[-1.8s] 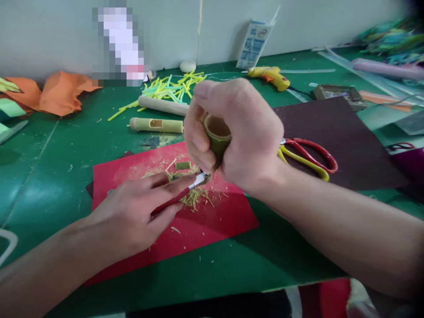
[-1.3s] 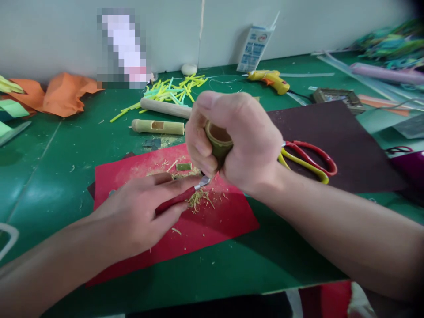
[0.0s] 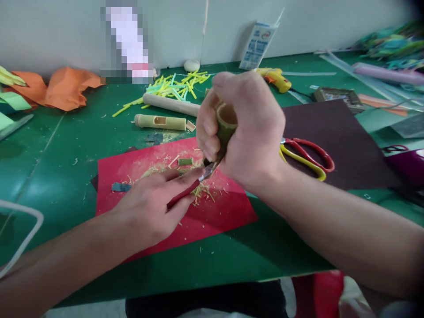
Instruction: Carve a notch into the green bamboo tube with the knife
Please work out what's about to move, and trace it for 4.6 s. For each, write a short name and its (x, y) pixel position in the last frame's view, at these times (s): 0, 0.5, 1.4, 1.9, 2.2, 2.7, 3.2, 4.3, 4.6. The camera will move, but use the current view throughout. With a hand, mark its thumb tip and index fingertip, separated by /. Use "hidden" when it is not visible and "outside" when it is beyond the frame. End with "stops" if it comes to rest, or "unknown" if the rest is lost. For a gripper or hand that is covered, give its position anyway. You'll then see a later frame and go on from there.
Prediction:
green bamboo tube: (223, 140) (219, 145) (222, 145) (219, 145) (219, 139) (216, 139) (209, 136) (211, 140) (215, 136)
red-handled carving knife: (188, 189) (175, 186) (185, 191) (173, 185) (180, 183) (177, 180) (177, 180) (182, 179) (182, 175)
left hand: (188, 194)/(203, 170) (174, 191)/(194, 170) (188, 196)/(205, 171) (169, 189)/(190, 165) (173, 191)/(184, 167) (175, 189)/(191, 160) (173, 186)/(191, 162) (177, 184)/(194, 158) (175, 182)/(194, 158)
right hand: (210, 81)/(227, 136) (198, 87)/(215, 143) (202, 88)/(217, 147) (198, 94)/(231, 146) (211, 84)/(220, 133) (215, 84)/(226, 121) (205, 79)/(201, 102) (202, 31)/(216, 121) (203, 53)/(224, 115)

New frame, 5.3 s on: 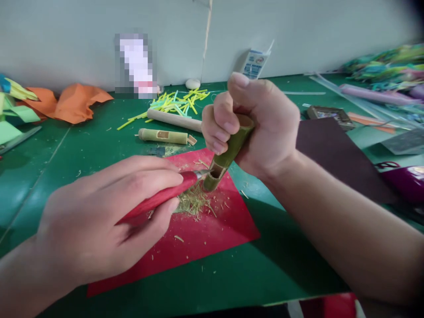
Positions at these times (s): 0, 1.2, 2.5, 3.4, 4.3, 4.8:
green bamboo tube: (230, 150) (227, 159) (228, 158) (232, 162) (229, 164) (231, 161)
red-handled carving knife: (166, 193) (171, 191) (168, 174) (168, 195) (175, 176) (175, 182)
left hand: (165, 196)/(181, 179) (183, 188)/(187, 187) (176, 167)/(176, 166) (178, 190)/(178, 205) (192, 171)/(192, 179) unknown
right hand: (231, 66)/(246, 130) (194, 92)/(234, 155) (200, 91)/(237, 153) (205, 84)/(235, 151) (199, 86)/(231, 154) (199, 95)/(235, 160)

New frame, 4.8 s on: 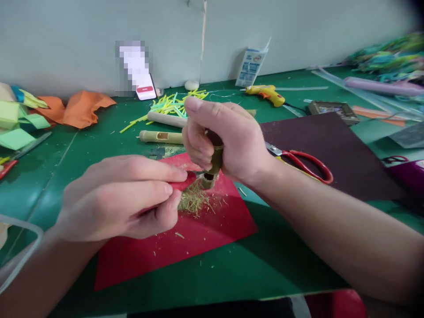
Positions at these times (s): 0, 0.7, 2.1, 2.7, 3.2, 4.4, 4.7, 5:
green bamboo tube: (215, 158) (210, 164) (212, 158) (215, 149) (210, 153) (216, 154) (210, 158) (204, 160)
red-handled carving knife: (168, 179) (167, 186) (153, 202) (159, 185) hidden (163, 182) (156, 188) (165, 193)
right hand: (183, 100)/(220, 157) (179, 76)/(215, 153) (184, 87)/(218, 153) (212, 78)/(214, 134) (205, 78)/(214, 143) (208, 89)/(221, 138) (199, 82)/(214, 146) (187, 97)/(209, 153)

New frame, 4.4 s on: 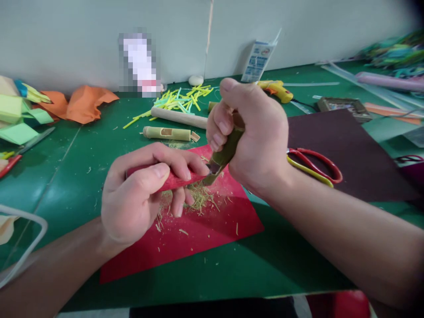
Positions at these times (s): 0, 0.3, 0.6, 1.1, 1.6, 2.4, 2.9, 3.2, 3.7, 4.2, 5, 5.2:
green bamboo tube: (227, 148) (221, 152) (215, 154) (215, 153) (215, 154) (214, 154) (222, 148) (225, 148) (225, 148) (226, 149) (227, 148) (225, 153)
red-handled carving knife: (171, 178) (164, 184) (171, 189) (160, 177) (170, 199) (190, 200) (163, 199) (163, 176) (167, 168) (178, 168) (177, 171) (177, 181)
left hand: (172, 170)/(186, 180) (183, 177)/(203, 190) (193, 185)/(206, 199) (174, 169)/(189, 182) (193, 187)/(209, 205) (208, 200)/(220, 223) (191, 186)/(207, 211) (180, 167)/(196, 183) (184, 161)/(195, 171) (174, 151)/(180, 159) (190, 178)/(191, 171) (176, 185)/(194, 174)
right hand: (221, 78)/(232, 131) (213, 68)/(226, 141) (199, 86)/(221, 147) (211, 68)/(221, 142) (211, 70)/(221, 145) (206, 88)/(216, 144) (222, 64)/(226, 138) (232, 53)/(230, 136) (220, 73)/(230, 134) (216, 73)/(228, 137) (208, 87)/(227, 144) (198, 98)/(222, 153)

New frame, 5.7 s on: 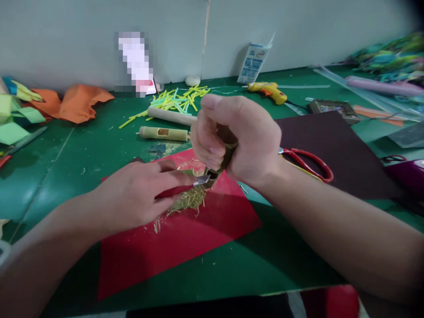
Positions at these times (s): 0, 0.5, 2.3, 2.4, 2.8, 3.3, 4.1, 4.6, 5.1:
green bamboo tube: (224, 155) (231, 150) (174, 164) (176, 163) (209, 144) (215, 144) (222, 144) (226, 142) (229, 145)
red-handled carving knife: (180, 188) (186, 185) (114, 119) (116, 119) (139, 128) (167, 178) (175, 166) (183, 171) (184, 172)
left hand: (178, 191)/(195, 180) (187, 191)/(200, 177) (148, 131)/(141, 111) (148, 131)/(141, 111) (149, 140)/(146, 122) (168, 180)/(178, 173) (170, 177)/(180, 167) (178, 179)/(193, 161) (181, 195)/(191, 176)
right hand: (199, 94)/(228, 157) (229, 73)/(242, 135) (161, 160)/(157, 151) (162, 159)/(159, 150) (200, 111)/(196, 109) (204, 101)/(205, 109) (216, 105)/(207, 111) (218, 96)/(216, 106) (215, 80)/(224, 124)

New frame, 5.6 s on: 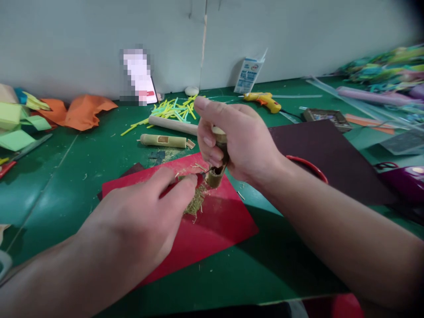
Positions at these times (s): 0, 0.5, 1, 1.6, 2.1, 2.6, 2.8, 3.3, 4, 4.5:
green bamboo tube: (220, 159) (218, 163) (219, 159) (222, 149) (219, 150) (215, 154) (215, 154) (213, 155) (211, 158) (210, 157)
red-handled carving knife: (182, 180) (182, 186) (183, 180) (192, 181) (186, 196) (184, 191) (183, 191) (188, 186) stops
left hand: (178, 200)/(191, 183) (182, 192)/(196, 178) (178, 187)/(192, 171) (182, 201)/(197, 177) (186, 203)/(199, 179) (182, 198)/(197, 181) (177, 199)/(198, 179) (186, 190)/(196, 177) (187, 188)/(197, 173) (190, 189)/(201, 170)
right hand: (201, 83)/(213, 144) (196, 85)/(211, 147) (203, 81)/(218, 144) (224, 104)/(225, 124) (219, 115)/(214, 101) (217, 117)/(207, 123) (210, 121)/(209, 134) (207, 99)/(217, 136) (202, 96)/(220, 130) (205, 99)/(219, 134)

